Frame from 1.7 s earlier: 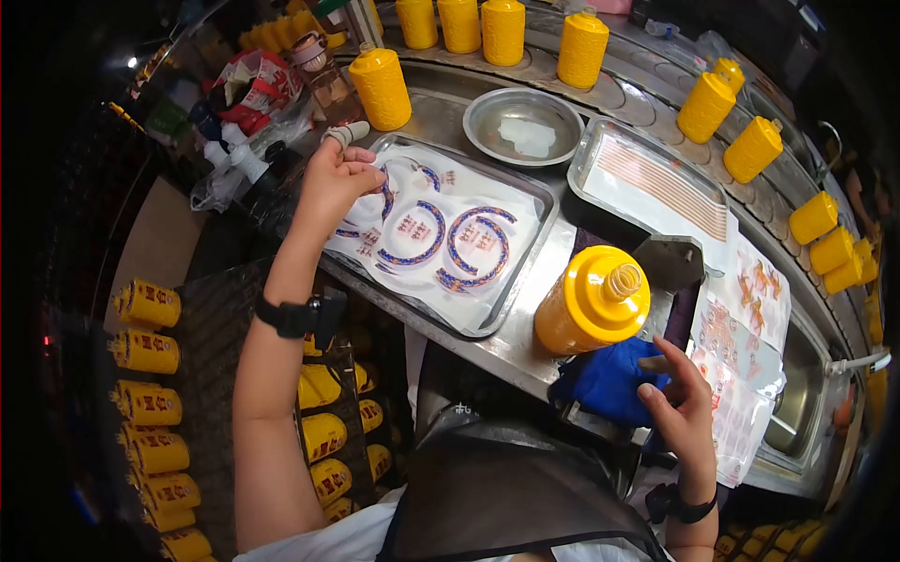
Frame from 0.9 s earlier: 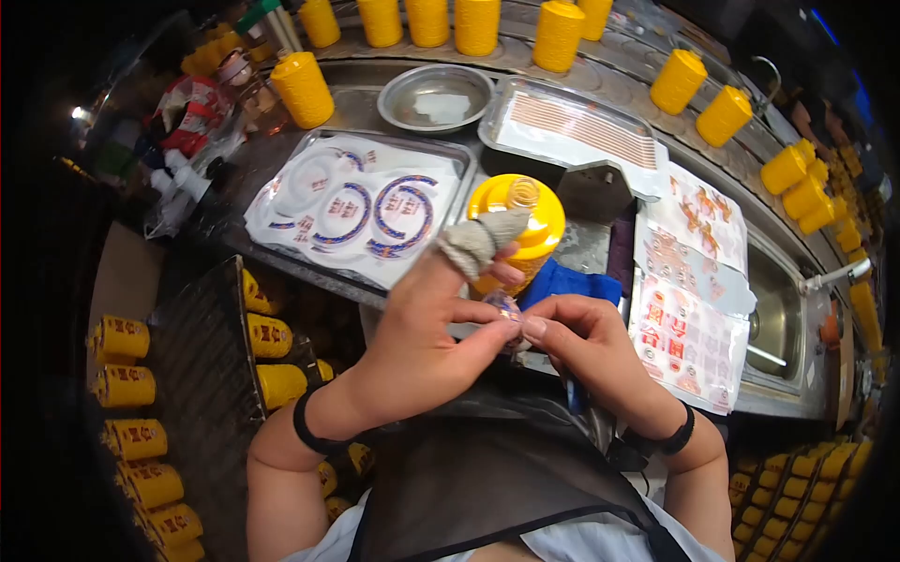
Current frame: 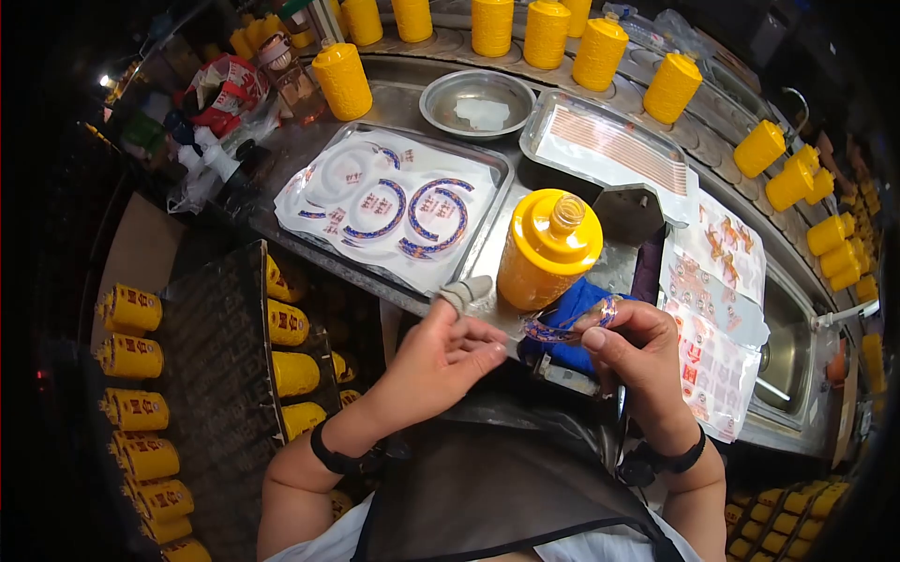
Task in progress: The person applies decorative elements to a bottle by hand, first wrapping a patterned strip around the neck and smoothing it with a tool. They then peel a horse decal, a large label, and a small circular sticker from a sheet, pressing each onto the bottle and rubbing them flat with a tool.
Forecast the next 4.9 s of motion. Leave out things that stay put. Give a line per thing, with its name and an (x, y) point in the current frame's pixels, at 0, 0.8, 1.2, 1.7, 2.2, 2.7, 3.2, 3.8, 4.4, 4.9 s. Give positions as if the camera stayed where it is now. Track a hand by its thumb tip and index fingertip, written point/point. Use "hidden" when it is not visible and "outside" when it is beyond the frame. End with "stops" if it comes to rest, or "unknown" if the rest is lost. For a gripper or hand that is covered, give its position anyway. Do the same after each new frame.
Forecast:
blue patterned decal strip: (565, 332) (539, 320) (539, 314) (553, 272) (554, 250) (550, 252) (541, 256) stops
small blue scraper: (619, 410) (602, 399) (594, 394) (599, 335) hidden hidden hidden hidden hidden hidden
left hand: (498, 354)/(489, 293) (486, 294)/(481, 255) (500, 282)/(484, 235) (527, 256)/(499, 204) (522, 215)/(501, 165) (535, 241)/(517, 182) (512, 207)/(507, 182) (518, 199)/(520, 178) (509, 190)/(517, 179) (518, 193)/(521, 178)
right hand: (589, 336)/(584, 331) (573, 329)/(570, 324) (571, 330)/(573, 325) (590, 272)/(599, 266) (587, 254)/(602, 224) (565, 257)/(580, 207) stops

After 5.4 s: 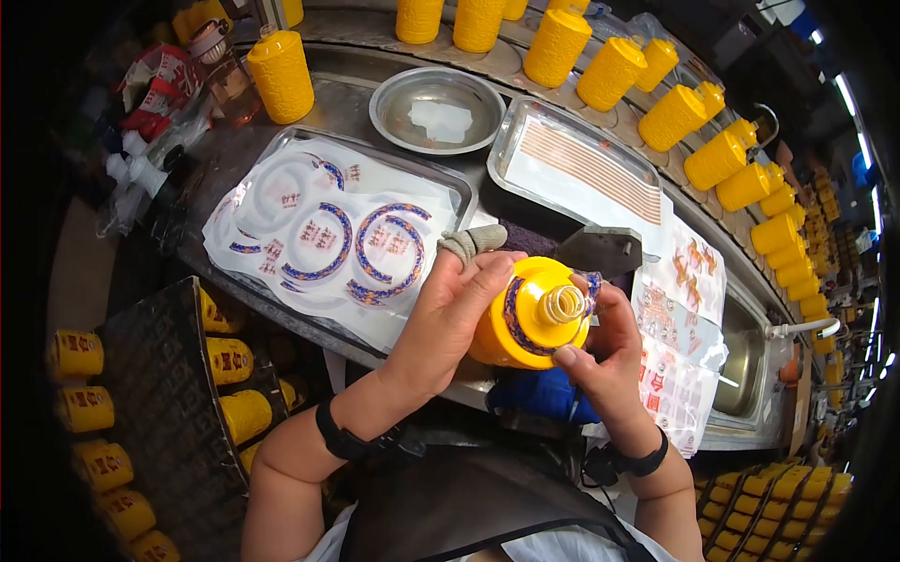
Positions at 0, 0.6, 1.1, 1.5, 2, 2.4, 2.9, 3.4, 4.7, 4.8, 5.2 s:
yellow embossed bottle: (527, 313) (527, 315) (528, 315) (532, 318) (534, 323) (537, 323) (541, 332) (537, 328) (536, 330) (537, 331) (545, 332)
blue patterned decal strip: (532, 347) (531, 348) (532, 348) (534, 352) (537, 356) (536, 353) (550, 353) (553, 362) (536, 365) (550, 364) (551, 365)
left hand: (506, 265)/(504, 244) (508, 306)/(497, 249) (507, 305)/(496, 243) (495, 363)/(494, 320) (505, 353)/(509, 301) (528, 414)/(522, 381) (560, 372)/(534, 302) (531, 386)/(559, 262) (548, 403)/(504, 312) (547, 402)/(513, 317) (546, 391)/(575, 283)
right hand: (552, 351)/(574, 282) (551, 355)/(578, 283) (550, 352)/(579, 282) (552, 357)/(579, 288) (553, 357)/(581, 291) (562, 352)/(582, 294) (588, 333)/(584, 275) (577, 362)/(580, 303) (566, 356)/(580, 298) (578, 355)/(580, 302) (591, 344)/(597, 317)

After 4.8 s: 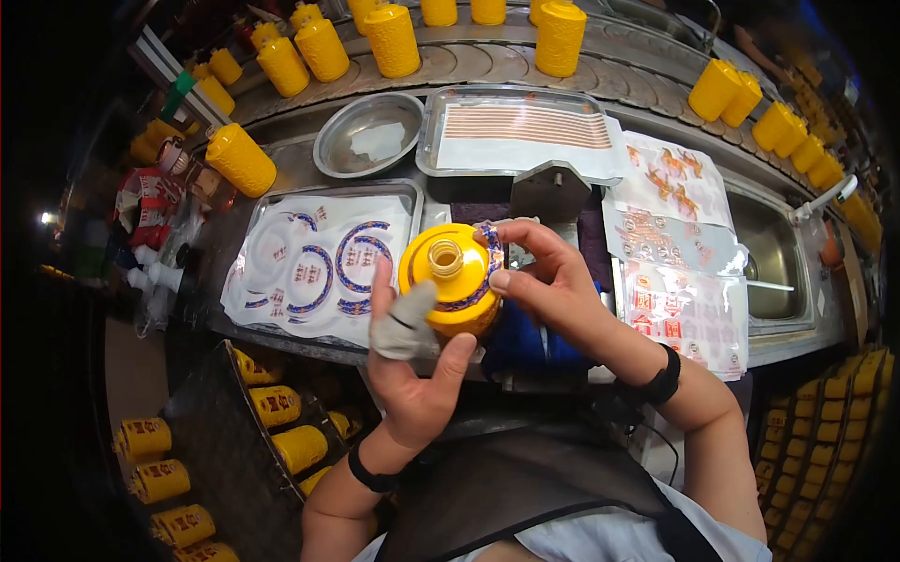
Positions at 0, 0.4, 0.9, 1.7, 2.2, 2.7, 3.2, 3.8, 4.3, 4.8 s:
blue patterned decal strip: (465, 302) (468, 303) (474, 304) (458, 308) (471, 309) (490, 280) (490, 279) (491, 277) (490, 280) (478, 301)
left hand: (474, 339)/(407, 270) (469, 329)/(462, 224) (448, 315)/(449, 225) (433, 311)/(442, 224) (465, 336)/(455, 231) (461, 312)/(452, 225) (464, 309)/(449, 225) (468, 309)/(449, 225) (466, 310)/(447, 225) (469, 335)/(446, 232)
right hand: (493, 287)/(487, 240) (505, 273)/(507, 247) (486, 304)/(500, 257) (486, 295)/(498, 253) (488, 311)/(505, 255) (497, 289)/(509, 256) (498, 277)/(511, 253) (495, 292)/(510, 254) (503, 281)/(510, 255) (516, 327)/(501, 287)

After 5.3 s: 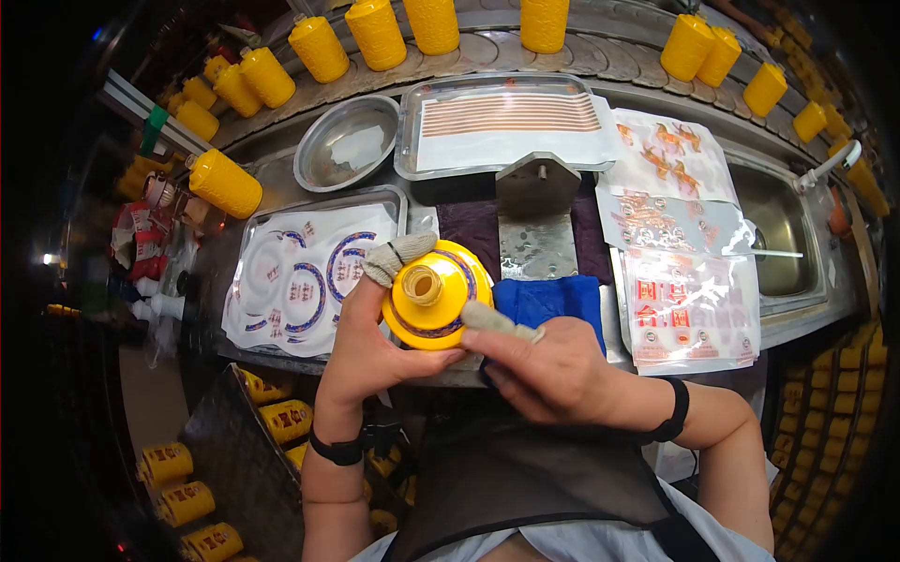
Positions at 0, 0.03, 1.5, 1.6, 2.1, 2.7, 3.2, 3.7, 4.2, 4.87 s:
yellow embossed bottle: (437, 296) (438, 296) (389, 310) (387, 308) (377, 333) (414, 319) (418, 321) (421, 307) (416, 316) (412, 319)
blue patterned decal strip: (454, 325) (461, 316) (389, 335) (382, 326) (365, 332) (420, 333) (427, 328) (421, 331) stops
left hand: (456, 347)/(422, 247) (457, 348)/(423, 247) (444, 365)/(393, 246) (443, 360)/(379, 241) (430, 376)/(385, 263) (455, 358)/(379, 263) (473, 353)/(371, 284) (460, 349)/(381, 283) (470, 360)/(374, 287) (426, 368)/(390, 258)
right hand: (499, 369)/(466, 342) (498, 374)/(463, 349) (343, 279)/(356, 292) (350, 297)/(358, 298) (409, 384)/(380, 380) (474, 370)/(463, 316) (467, 367)/(449, 305) (420, 400)/(370, 364) (467, 404)/(435, 375) (461, 351)/(424, 261)

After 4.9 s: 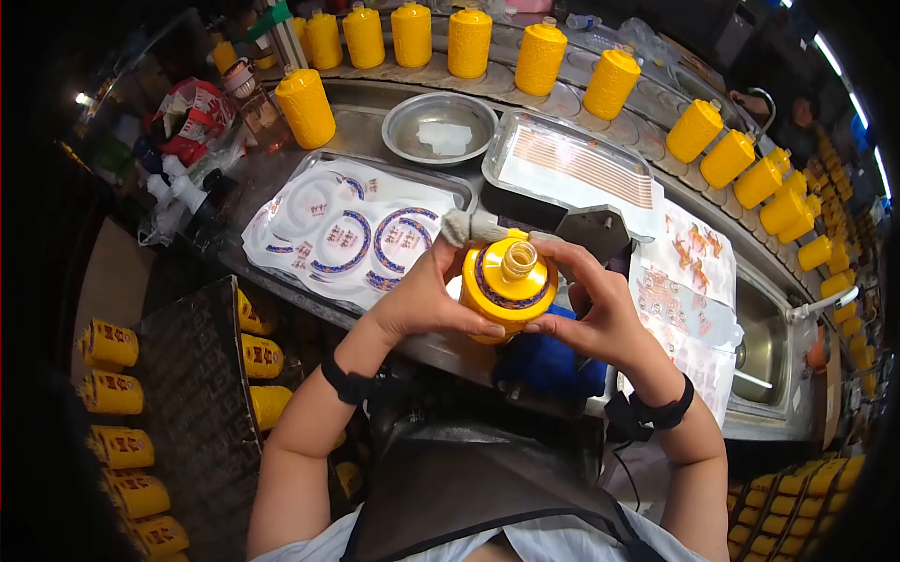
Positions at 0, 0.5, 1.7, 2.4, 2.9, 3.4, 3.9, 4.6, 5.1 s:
yellow embossed bottle: (506, 288) (510, 285) (590, 320) (591, 300) (589, 300) (591, 300) (587, 299) (582, 295) (598, 294)
blue patterned decal strip: (503, 301) (492, 292) (606, 255) (601, 245) (595, 249) (597, 246) (599, 241) (600, 234) (612, 236)
horse decal: hidden hidden (693, 220) (656, 208) (651, 207) (649, 197) (733, 279) (761, 327) (648, 303)
small blue scraper: hidden hidden (690, 400) (677, 239) (675, 228) (667, 219) (736, 314) (747, 359) (672, 372)
left hand: (499, 334)/(502, 234) (511, 332)/(503, 276) (617, 295)/(578, 258) (604, 296)/(573, 251) (600, 299)/(569, 253) (604, 291)/(568, 256) (597, 286)/(570, 259) (583, 274)/(566, 246) (583, 284)/(571, 245)
right hand: (536, 327)/(540, 246) (531, 366)/(528, 322) (683, 357)/(685, 343) (661, 217)/(669, 196) (656, 198)/(657, 195) (657, 192)/(658, 190) (736, 279)/(737, 285) (761, 327)/(759, 327) (665, 309)/(657, 310)

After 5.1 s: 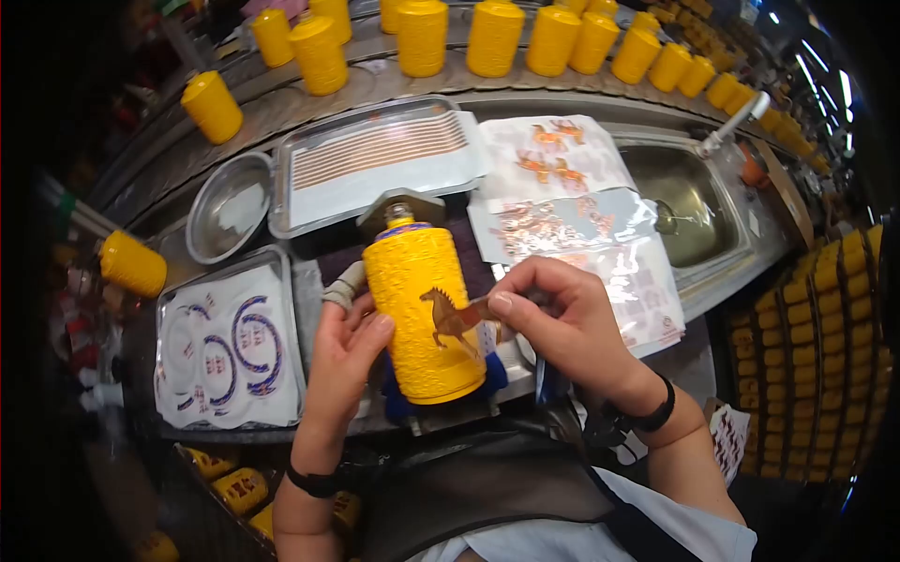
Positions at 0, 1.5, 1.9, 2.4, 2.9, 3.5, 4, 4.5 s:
horse decal: (454, 319) (423, 299) (421, 300) (420, 299) (418, 299) (425, 299) stops
small blue scraper: (550, 382) (491, 361) (485, 356) (480, 355) (482, 356) (491, 343) (487, 349) (490, 350)
left hand: (387, 319)/(367, 269) (402, 297)/(372, 255) stops
right hand: (496, 303)/(491, 304) (444, 291)/(463, 267) (447, 288)/(464, 264) (444, 297)/(463, 266) (443, 294)/(464, 266) (455, 284)/(463, 264) stops

